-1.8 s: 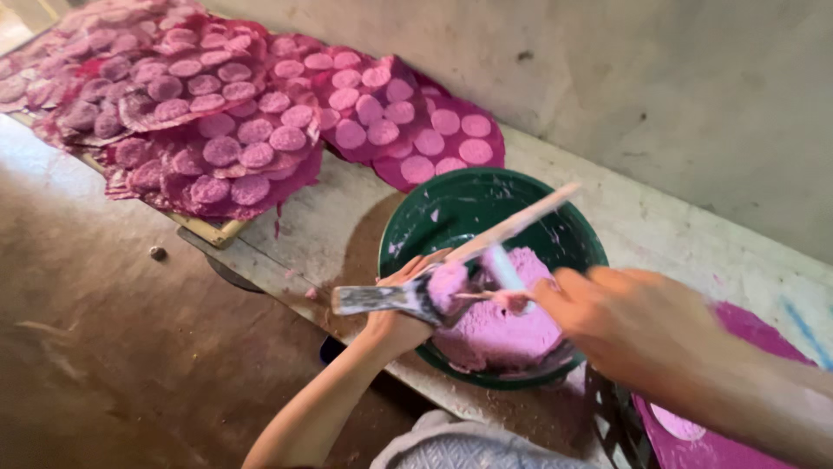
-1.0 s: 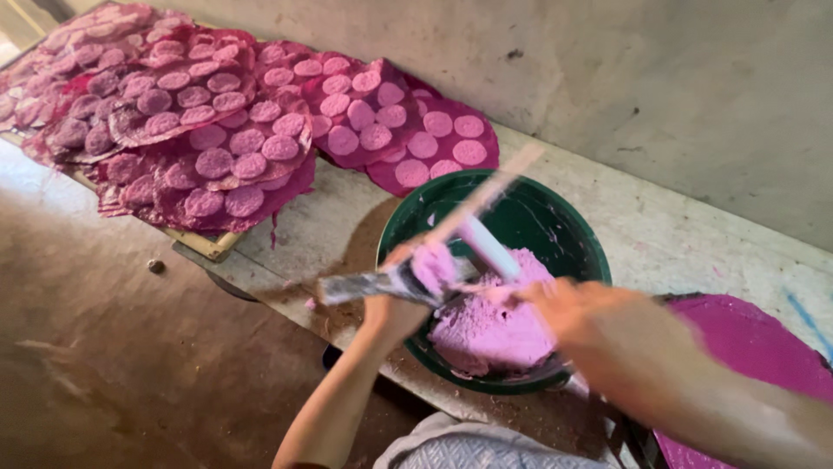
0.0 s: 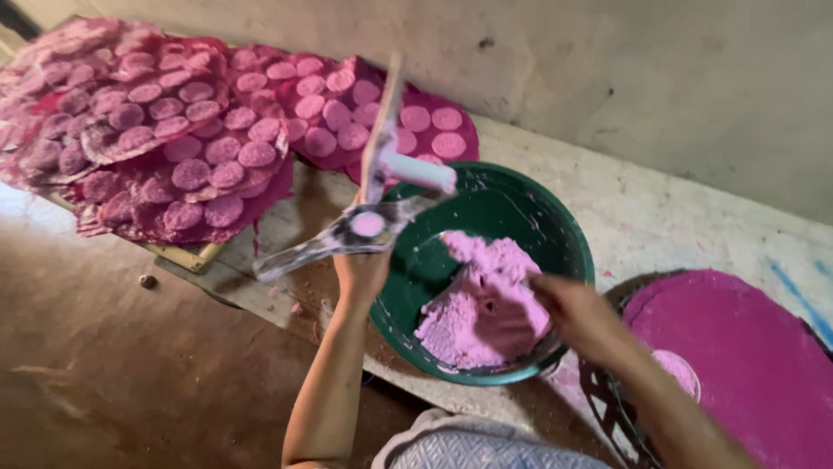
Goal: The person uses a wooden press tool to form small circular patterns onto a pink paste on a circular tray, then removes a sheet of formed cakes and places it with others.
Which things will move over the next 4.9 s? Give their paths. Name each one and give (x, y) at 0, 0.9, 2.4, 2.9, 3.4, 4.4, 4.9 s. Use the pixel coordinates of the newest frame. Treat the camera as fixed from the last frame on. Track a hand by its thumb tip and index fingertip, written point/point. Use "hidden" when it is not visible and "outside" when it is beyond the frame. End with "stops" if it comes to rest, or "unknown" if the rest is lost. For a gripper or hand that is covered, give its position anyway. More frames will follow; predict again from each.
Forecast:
wooden press handle with brass cylinder: (367, 228) (373, 318) (676, 437) (823, 410) (736, 388) (731, 372) outside
wooden press plunger with white piston: (385, 159) (376, 241) outside outside (796, 381) (800, 386) outside
paste-covered knife: (497, 263) (473, 352) stops
thin white ring mold: (672, 379) (672, 379) (672, 379) (672, 379) (672, 379) (672, 379) (692, 397)
left hand: (397, 223)/(384, 205) (408, 298)/(380, 270) outside/(720, 449) outside (664, 283)/(683, 286) (653, 395)/(660, 344) (685, 415)/(702, 369)
right hand: (538, 296)/(527, 274) (455, 290)/(447, 259) outside outside/(824, 442) outside/(812, 463) outside/(781, 438) outside

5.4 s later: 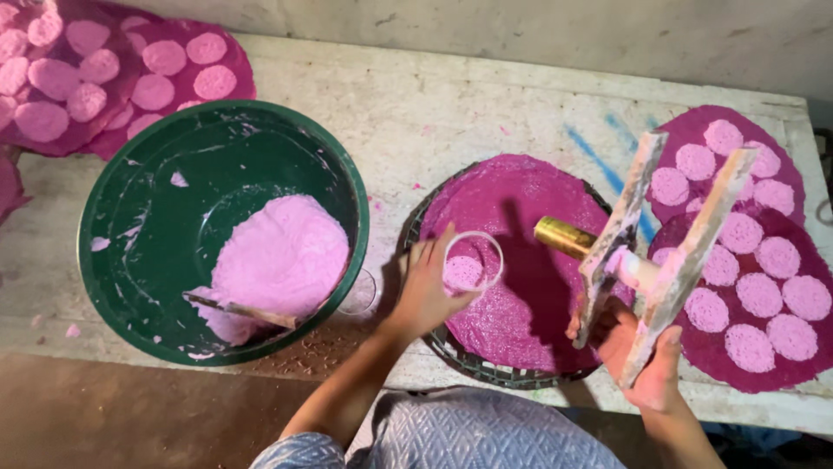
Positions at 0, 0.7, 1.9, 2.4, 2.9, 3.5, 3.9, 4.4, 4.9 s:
wooden press handle with brass cylinder: (604, 261) (506, 280) (579, 251) (559, 265) (605, 275) (617, 279) (613, 284) (605, 283) (506, 288)
wooden press plunger with white piston: (670, 284) (553, 265) (642, 272) (619, 286) (664, 310) (681, 310) (674, 317) (667, 315) (547, 265)
thin white ring mold: (472, 262) (489, 205) (386, 338) stops
thin white ring mold: (357, 292) (357, 292) (357, 292) (363, 285) (488, 225) (476, 244) (480, 266) (482, 277) (480, 279)
left hand: (476, 298)/(447, 225) (415, 162)/(468, 152) (375, 375)/(380, 364) (380, 303)/(376, 296) (486, 250)/(490, 246) (472, 275)/(477, 250) (458, 255)/(472, 246) (465, 272)/(464, 250) (423, 204)/(449, 193)
right hand: (685, 331)/(585, 297) (600, 295)/(579, 330) (650, 325)/(568, 294) (630, 343)/(554, 307) (674, 371)/(602, 329) (687, 369)/(598, 318) (676, 378)/(592, 324) (674, 371)/(592, 322) (592, 285)/(571, 316)

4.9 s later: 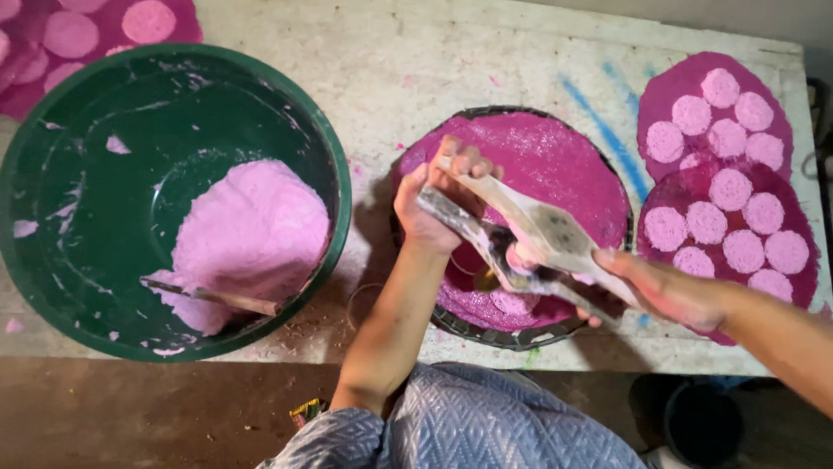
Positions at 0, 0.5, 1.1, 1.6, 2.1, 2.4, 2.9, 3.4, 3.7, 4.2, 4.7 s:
wooden press handle with brass cylinder: (508, 263) (472, 255) (473, 237) (484, 233) (475, 222) (585, 192) (666, 210) (485, 224) (442, 200) (463, 193) (465, 197)
wooden press plunger with white piston: (553, 237) (499, 230) (497, 214) (514, 209) (516, 211) (644, 196) (734, 213) (511, 197) (459, 169) (475, 164) (476, 168)
thin white ring mold: (471, 254) (471, 254) (471, 254) (471, 254) (471, 254) (481, 247) (446, 199) (436, 193) stops
left hand: (413, 172)/(443, 158) (377, 172)/(395, 173) (375, 143)/(397, 149) (399, 144)/(419, 148) (406, 151)/(428, 137) (477, 284)/(476, 205) (453, 231)/(432, 158) (407, 113)/(424, 108) (339, 113)/(358, 129) (367, 118)/(380, 134) (368, 118)/(378, 136)
right hand: (598, 256)/(570, 285) (540, 244)/(552, 288) (529, 234)/(529, 258) (553, 228)/(549, 257) (559, 246)/(533, 260) (664, 235)/(591, 241) (738, 276)/(631, 261) (554, 211)/(536, 254) (496, 180)/(528, 221) (508, 175)/(533, 196) (513, 175)/(520, 198)

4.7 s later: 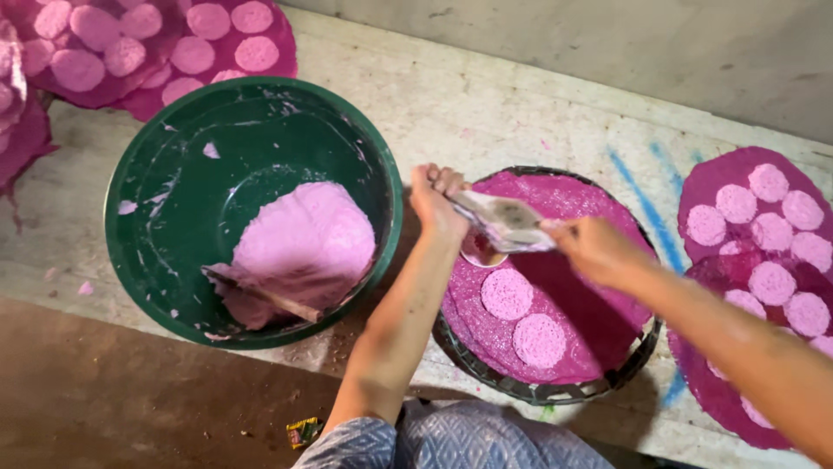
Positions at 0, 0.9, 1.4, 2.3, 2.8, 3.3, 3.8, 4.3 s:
wooden press handle with brass cylinder: (500, 240) (281, 432) (162, 295) (115, 237) (100, 227) (197, 247) (187, 248) (106, 225)
wooden press plunger with white piston: (513, 215) (305, 465) (248, 220) (101, 152) (89, 147) (217, 177) (214, 175) (95, 109)
paste-covered knife: (263, 293) (263, 293) (266, 281) (273, 259) (318, 298) (216, 227) (177, 248) (143, 196)
left hand: (422, 159)/(429, 175) (283, 399)/(317, 379) (150, 292)/(200, 273) (152, 213)/(108, 189) (142, 207)/(101, 183) (223, 252)/(181, 186) (211, 269)/(177, 189) (147, 218)/(84, 175)
right hand: (547, 225)/(550, 248) outside/(369, 446) (292, 171)/(265, 148) (305, 273)/(276, 262) (369, 296)/(357, 288) (263, 233)/(245, 219) (237, 268)/(222, 249) (219, 243)/(197, 215)

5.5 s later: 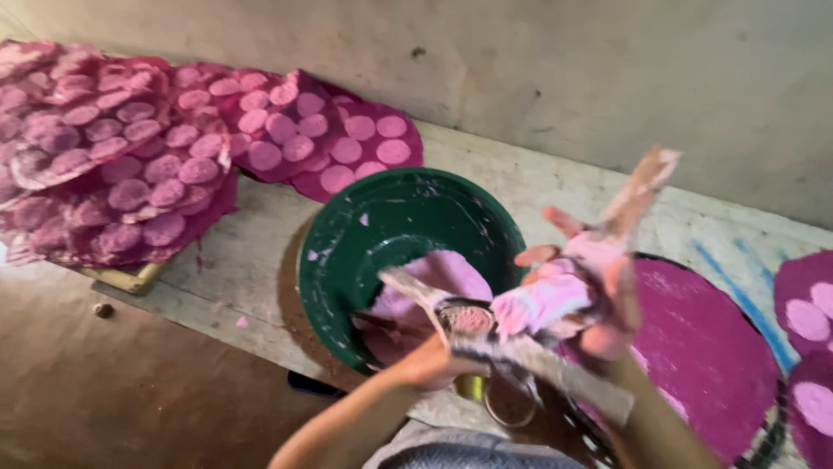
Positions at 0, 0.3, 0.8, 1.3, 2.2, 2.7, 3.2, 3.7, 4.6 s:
wooden press handle with brass cylinder: (471, 334) (521, 390) (622, 371) (721, 318) (642, 307) (621, 299) (736, 329) outside outside
wooden press plunger with white piston: (586, 267) (618, 425) (685, 378) (783, 333) (679, 291) (655, 291) (823, 355) outside outside
thin white ring mold: (604, 315) (604, 315) (604, 315) (604, 315) (604, 315) (604, 315) (604, 315) (604, 315) (627, 340)
round black tray with magenta sheet: (677, 365) (677, 365) (677, 365) (677, 365) (677, 365) (677, 365) (654, 383) (670, 368) (677, 373)
left hand: (495, 371)/(508, 339) (544, 421)/(551, 388) (631, 390)/(636, 349) (576, 306)/(526, 266) (572, 217)/(588, 225) (561, 213)/(579, 226) (569, 297)/(574, 290) (570, 367)/(551, 326) (633, 371)/(608, 296)
right hand: (629, 272)/(553, 221) (615, 447)/(644, 405) (720, 452)/(653, 398) (745, 406)/(729, 355) (718, 317)/(707, 366) (685, 317)/(675, 354) outside/(748, 349) outside/(807, 418) outside/(805, 434)

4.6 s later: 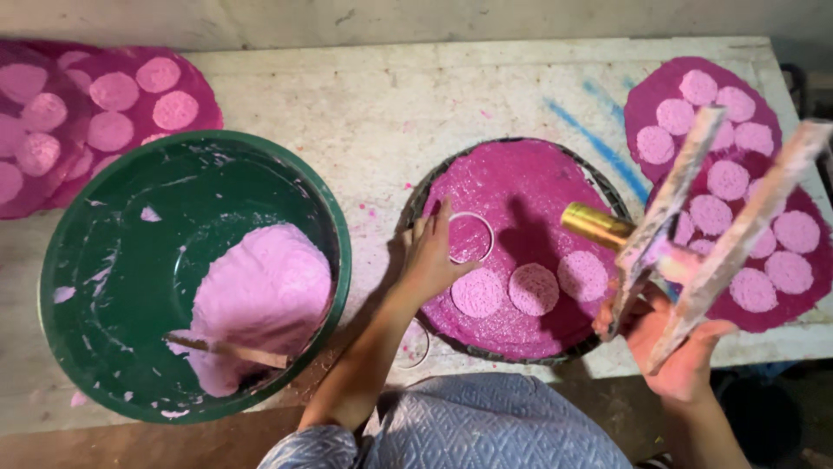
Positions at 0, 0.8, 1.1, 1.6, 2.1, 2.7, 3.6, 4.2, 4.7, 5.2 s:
wooden press handle with brass cylinder: (640, 248) (451, 237) (459, 244) (444, 236) (460, 234) (503, 204) (494, 350) (332, 415) (178, 367) (85, 350)
wooden press plunger with white piston: (713, 271) (473, 212) (480, 219) (462, 216) (478, 208) (546, 200) (558, 344) outside (129, 332) (70, 252)
left hand: (480, 266)/(443, 197) (345, 167)/(371, 173) (367, 184)/(385, 184) (350, 167)/(369, 177) (367, 161)/(387, 168) (474, 235)/(434, 203) (506, 349)/(538, 292) (271, 424)/(287, 403) (205, 390)/(224, 366) (132, 347)/(125, 340)
right hand: (737, 329)/(619, 279) (507, 226)/(518, 256) (508, 228)/(523, 255) (492, 230)/(496, 245) (511, 220)/(526, 249) (589, 242)/(540, 246) (608, 378)/(607, 314) outside/(496, 449) (208, 313)/(130, 295) (193, 296)/(162, 276)

